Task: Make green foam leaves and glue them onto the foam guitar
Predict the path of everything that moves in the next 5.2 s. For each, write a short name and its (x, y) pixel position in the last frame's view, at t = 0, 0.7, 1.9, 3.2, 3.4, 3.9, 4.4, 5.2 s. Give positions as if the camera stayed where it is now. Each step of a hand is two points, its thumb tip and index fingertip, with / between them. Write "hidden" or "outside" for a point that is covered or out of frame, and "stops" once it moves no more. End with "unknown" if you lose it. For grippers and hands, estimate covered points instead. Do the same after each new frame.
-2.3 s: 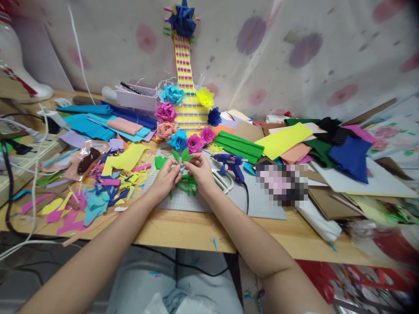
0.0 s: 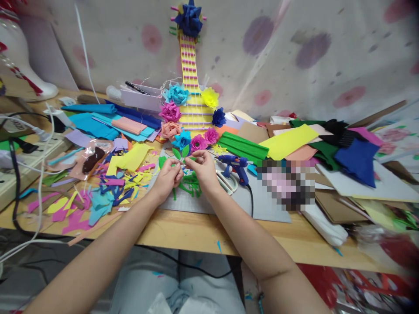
blue hot glue gun: (235, 164) (235, 164) (235, 164) (233, 162) (243, 156) (208, 162) stops
right hand: (185, 158)/(195, 155) (186, 158)/(196, 154) (185, 159)/(193, 156) (229, 167)/(232, 165) (232, 162)/(232, 163) (202, 171)/(204, 170) stops

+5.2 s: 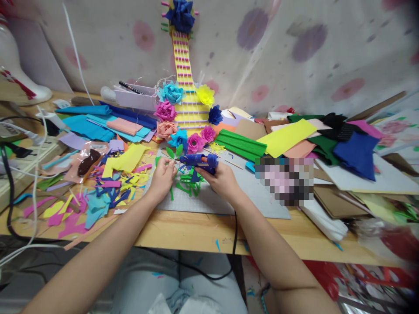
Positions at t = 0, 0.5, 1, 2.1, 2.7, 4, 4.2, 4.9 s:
green foam leaf sprig: (175, 154) (175, 154) (176, 155) (180, 176) (179, 177) (180, 177) (178, 170) (172, 146)
blue hot glue gun: (202, 161) (202, 161) (221, 153) (212, 170) (212, 170) (212, 170) (226, 159) (244, 158)
left hand: (176, 160)/(172, 165) (175, 160)/(173, 165) (174, 163)/(173, 166) (175, 180)/(174, 186) stops
right hand: (197, 169)/(199, 169) (197, 169)/(200, 166) (213, 160)/(215, 168) (212, 182)/(212, 181) (211, 182)/(212, 181) (213, 181)/(212, 179) (223, 167)/(225, 174) (238, 162)/(240, 163)

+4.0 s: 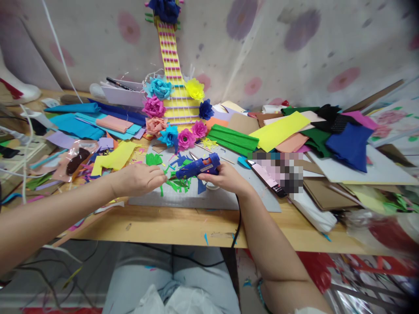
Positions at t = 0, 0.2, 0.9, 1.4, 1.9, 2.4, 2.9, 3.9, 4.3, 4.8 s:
green foam leaf sprig: (167, 174) (165, 167) (159, 143) (161, 143) (157, 144) (157, 145) (157, 145) (164, 149) stops
blue hot glue gun: (200, 166) (214, 155) (233, 153) (235, 155) (235, 154) (233, 156) (229, 158) stops
right hand: (198, 177)/(199, 175) (209, 163)/(212, 170) (227, 157)/(231, 158) (228, 158)/(232, 158) (229, 159)/(232, 160) (227, 160)/(231, 161) (227, 161)/(234, 156) (166, 151)/(175, 144) (168, 151)/(179, 144) (169, 151)/(180, 144)

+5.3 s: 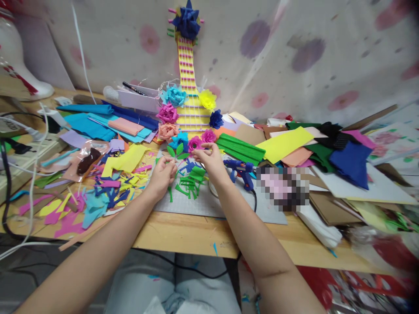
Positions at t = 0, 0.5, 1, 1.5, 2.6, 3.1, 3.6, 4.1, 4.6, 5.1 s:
green foam leaf sprig: (177, 154) (174, 152) (171, 152) (169, 150) (169, 150) (177, 150) (179, 151) (179, 150) (176, 153) (173, 153)
left hand: (176, 160)/(173, 162) (174, 159)/(170, 162) (170, 159)/(167, 162) (171, 157)/(166, 159) (170, 162)/(166, 158) (175, 163)/(173, 156) (174, 165)/(174, 150) (178, 167)/(176, 160) (173, 161)/(162, 149) (179, 160)/(169, 153)
right hand: (194, 150)/(202, 146) (211, 178)/(213, 178) (215, 177)/(215, 179) (213, 174)/(212, 175) (209, 177)/(206, 177) (197, 173)/(202, 168) (175, 163)/(185, 158) (176, 160)/(189, 152) (179, 165)/(185, 148) (177, 165)/(184, 149)

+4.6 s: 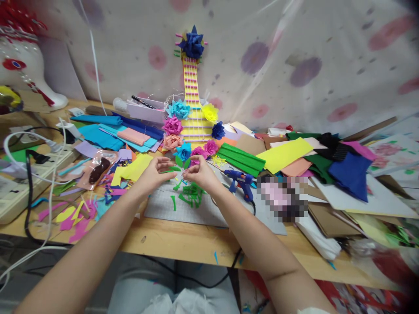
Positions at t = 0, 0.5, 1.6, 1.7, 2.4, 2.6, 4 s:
right hand: (183, 176)/(189, 160) (182, 176)/(188, 161) (180, 170)/(185, 166) (179, 169)/(184, 169) (183, 168)/(183, 168) (182, 169)/(183, 170) (185, 168)/(188, 169)

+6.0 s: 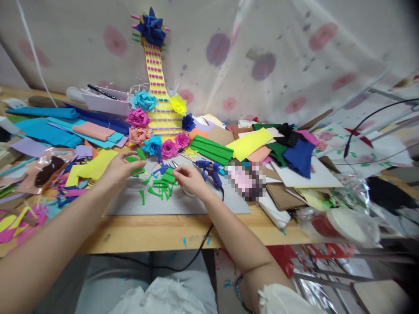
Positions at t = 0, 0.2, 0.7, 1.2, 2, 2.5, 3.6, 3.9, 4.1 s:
green foam leaf sprig: (137, 157) (131, 150) (116, 133) (98, 112) (111, 111) (92, 100) (77, 115) (74, 118) (83, 117)
yellow foam guitar with flowers: (161, 111) (161, 111) (161, 111) (161, 111) (161, 110) (167, 104) (130, 166) (132, 163) (131, 163)
right hand: (173, 174)/(173, 177) (173, 175)/(171, 176) (175, 177)/(173, 173) (189, 115)/(191, 113) (184, 116)/(181, 113) (190, 112)/(187, 108) (164, 167)/(160, 162) stops

